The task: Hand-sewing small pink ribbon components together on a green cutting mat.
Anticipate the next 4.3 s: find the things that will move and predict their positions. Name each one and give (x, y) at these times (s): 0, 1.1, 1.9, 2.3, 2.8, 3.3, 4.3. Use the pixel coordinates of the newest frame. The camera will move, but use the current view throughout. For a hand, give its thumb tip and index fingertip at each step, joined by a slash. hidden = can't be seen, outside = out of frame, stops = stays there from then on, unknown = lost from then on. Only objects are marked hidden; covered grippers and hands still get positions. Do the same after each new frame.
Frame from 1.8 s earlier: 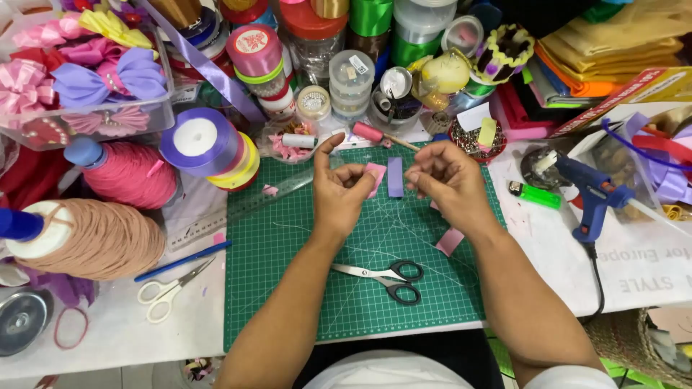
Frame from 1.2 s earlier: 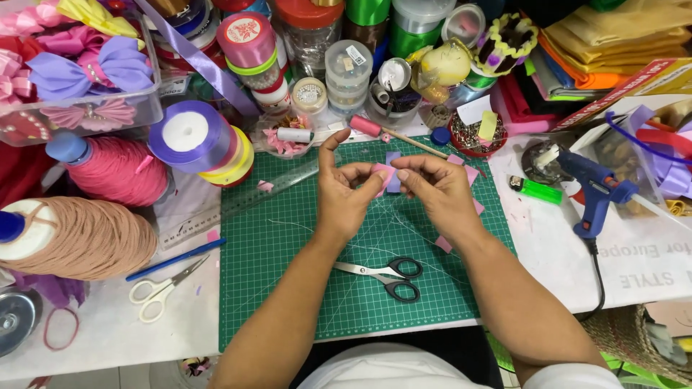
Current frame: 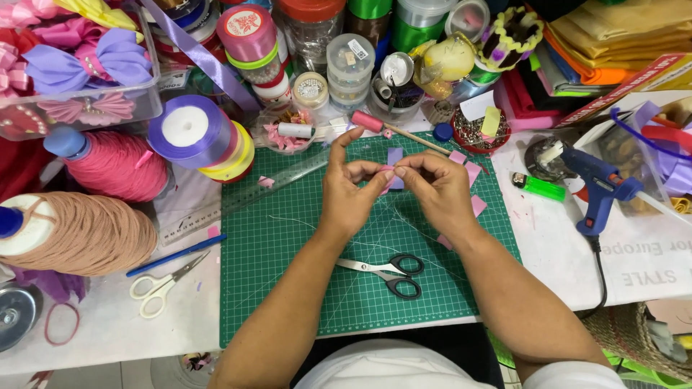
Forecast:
folded pink ribbon piece: (388, 178) (390, 176) (376, 169) (378, 170) (378, 172) stops
left hand: (391, 175)/(363, 129) (391, 169)/(360, 129) (378, 166)/(350, 132) (382, 168)/(353, 132) (382, 170)/(354, 132) stops

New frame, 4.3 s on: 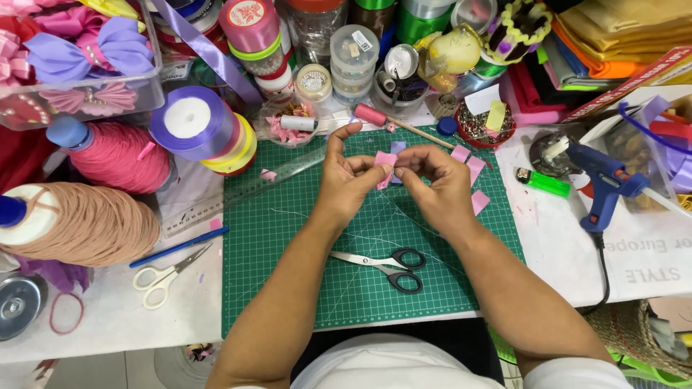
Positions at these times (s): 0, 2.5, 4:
folded pink ribbon piece: (385, 169) (356, 148) (390, 170)
needle with white thread: (395, 170) (424, 200) (402, 175)
left hand: (387, 169)/(359, 127) (359, 148)/(331, 113) (392, 175)/(372, 129)
right hand: (396, 168)/(396, 154) (674, 249)/(690, 241) (409, 183)/(401, 172)

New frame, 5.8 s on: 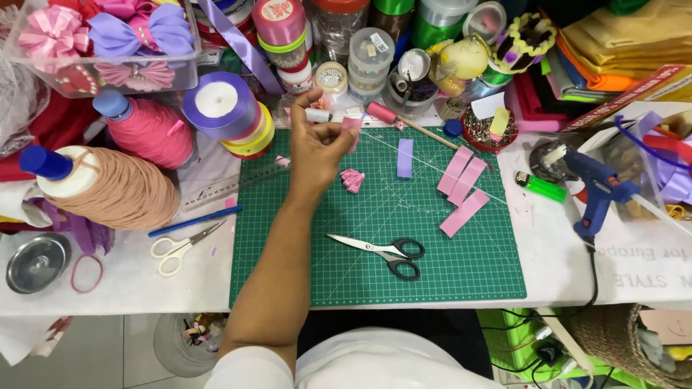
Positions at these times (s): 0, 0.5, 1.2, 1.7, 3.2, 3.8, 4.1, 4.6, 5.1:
folded pink ribbon piece: (351, 132) (354, 131) (380, 148) (385, 150) (385, 157) (386, 155) (388, 154) (395, 155) (386, 149)
needle with white thread: hidden hidden (393, 153) (396, 156) (398, 161) (397, 158) (400, 157) (401, 159) (401, 178)
left hand: (354, 133)/(321, 92) (357, 133)/(323, 93) (385, 149)/(355, 102) (388, 150)/(359, 102) (383, 156)/(365, 108) (387, 154)/(369, 111) (385, 151)/(363, 106) (390, 155)/(372, 107) (383, 143)/(363, 110)

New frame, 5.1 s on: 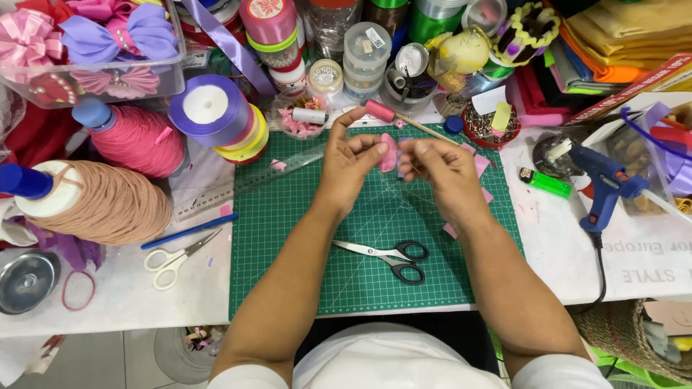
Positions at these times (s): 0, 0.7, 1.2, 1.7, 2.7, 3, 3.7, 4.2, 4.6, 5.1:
folded pink ribbon piece: (387, 152) (400, 158) (451, 151) (387, 188) stops
pink ribbon strip: (451, 229) (451, 229) (451, 229) (451, 229) (479, 217) (471, 143) (431, 148) (440, 151) (411, 162) (403, 149)
needle with white thread: (403, 182) (398, 189) (352, 177) (312, 177) (289, 183) stops
left hand: (383, 146)/(361, 111) (378, 149)/(399, 118) (262, 208)/(279, 144) (258, 152)/(236, 111) (203, 168)/(155, 151) (389, 144)/(414, 158) (420, 178)/(416, 152) (420, 175)/(416, 161) (397, 155)/(395, 151) (387, 145)/(383, 142)
right hand: (412, 147)/(399, 144) (400, 155)/(398, 151) (448, 140)/(451, 133) (389, 181)/(384, 173) (473, 217)/(465, 214) (445, 146)/(444, 144) (424, 148)/(428, 140) (422, 145)/(423, 139) (402, 157)/(404, 147) (392, 164)/(391, 154)

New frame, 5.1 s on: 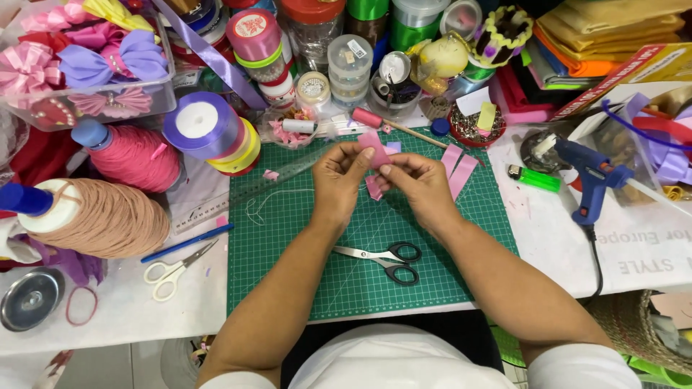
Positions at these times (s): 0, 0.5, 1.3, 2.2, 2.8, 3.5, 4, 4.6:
pink ribbon strip: (374, 150) (375, 152) (381, 154) (381, 152) (382, 157) (387, 165) (391, 160) (392, 162)
left hand: (373, 150)/(369, 148) (376, 153)/(368, 152) (378, 157)/(370, 159) (388, 163)/(371, 149) (377, 162)/(362, 138) (387, 176)/(382, 154) (385, 170)/(389, 158) (389, 170)/(389, 161)
right hand: (380, 168)/(378, 159) (376, 171)/(382, 153) (380, 166)/(390, 152) (387, 161)/(396, 151) (405, 163)/(407, 129) (385, 182)/(385, 170) (386, 169)/(394, 171) (386, 174)/(400, 170)

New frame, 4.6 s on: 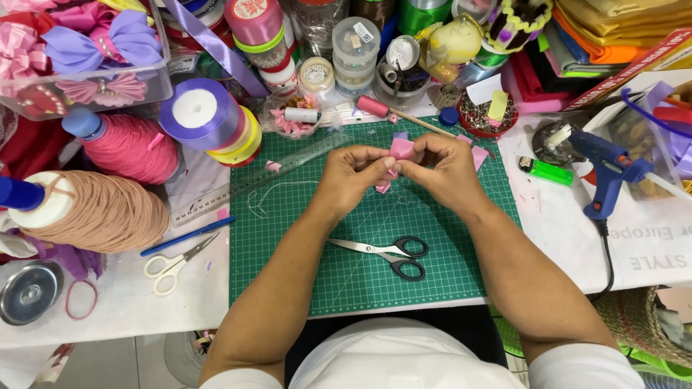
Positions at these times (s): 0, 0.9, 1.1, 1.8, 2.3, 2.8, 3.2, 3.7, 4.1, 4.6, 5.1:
pink ribbon strip: (400, 152) (400, 159) (400, 159) (395, 150) (395, 150) (376, 141) (385, 147) (389, 153) (394, 159) (403, 151) (404, 150)
left hand: (396, 161)/(396, 151) (394, 165)/(396, 159) (393, 164)/(395, 159) (392, 157)/(395, 152) (391, 160)/(393, 156) (376, 145)/(376, 146) (386, 150)/(384, 150) (388, 159)/(389, 156) (391, 166)/(394, 163) (383, 173)/(362, 173) (380, 184)/(369, 170)
right hand: (393, 165)/(407, 161) (399, 156)/(402, 154) (398, 157)/(401, 154) (390, 165)/(395, 158) (387, 166)/(393, 160) (392, 167)/(395, 159) (397, 150)/(392, 149) (389, 161)/(391, 157) (392, 161)/(395, 160) (402, 150)/(405, 151) (403, 148)/(407, 149)

